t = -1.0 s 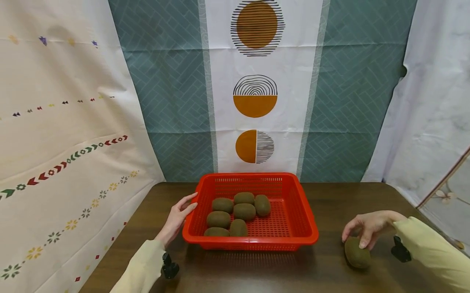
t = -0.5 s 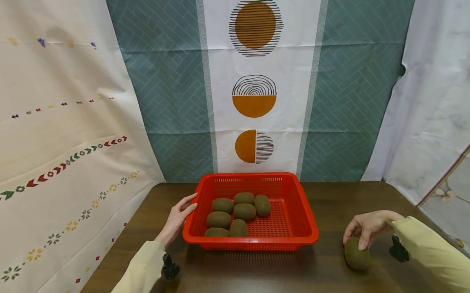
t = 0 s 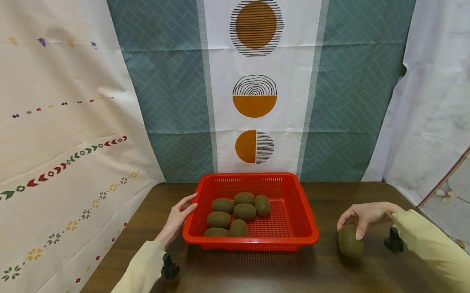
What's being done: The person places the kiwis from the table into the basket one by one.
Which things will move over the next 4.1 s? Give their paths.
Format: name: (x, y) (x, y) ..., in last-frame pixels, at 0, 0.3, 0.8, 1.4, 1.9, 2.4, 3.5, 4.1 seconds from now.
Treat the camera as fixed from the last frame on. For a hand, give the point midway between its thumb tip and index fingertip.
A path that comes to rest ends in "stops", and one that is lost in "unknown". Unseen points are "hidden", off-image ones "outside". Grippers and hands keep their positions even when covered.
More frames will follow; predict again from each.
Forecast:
brown kiwi: (350, 241) (347, 228) (329, 207) (287, 204) (270, 214) (266, 224) (265, 228) (265, 228)
right hand: (348, 234) (344, 221) (325, 201) (283, 198) (266, 211) (261, 222) (260, 225) (260, 218)

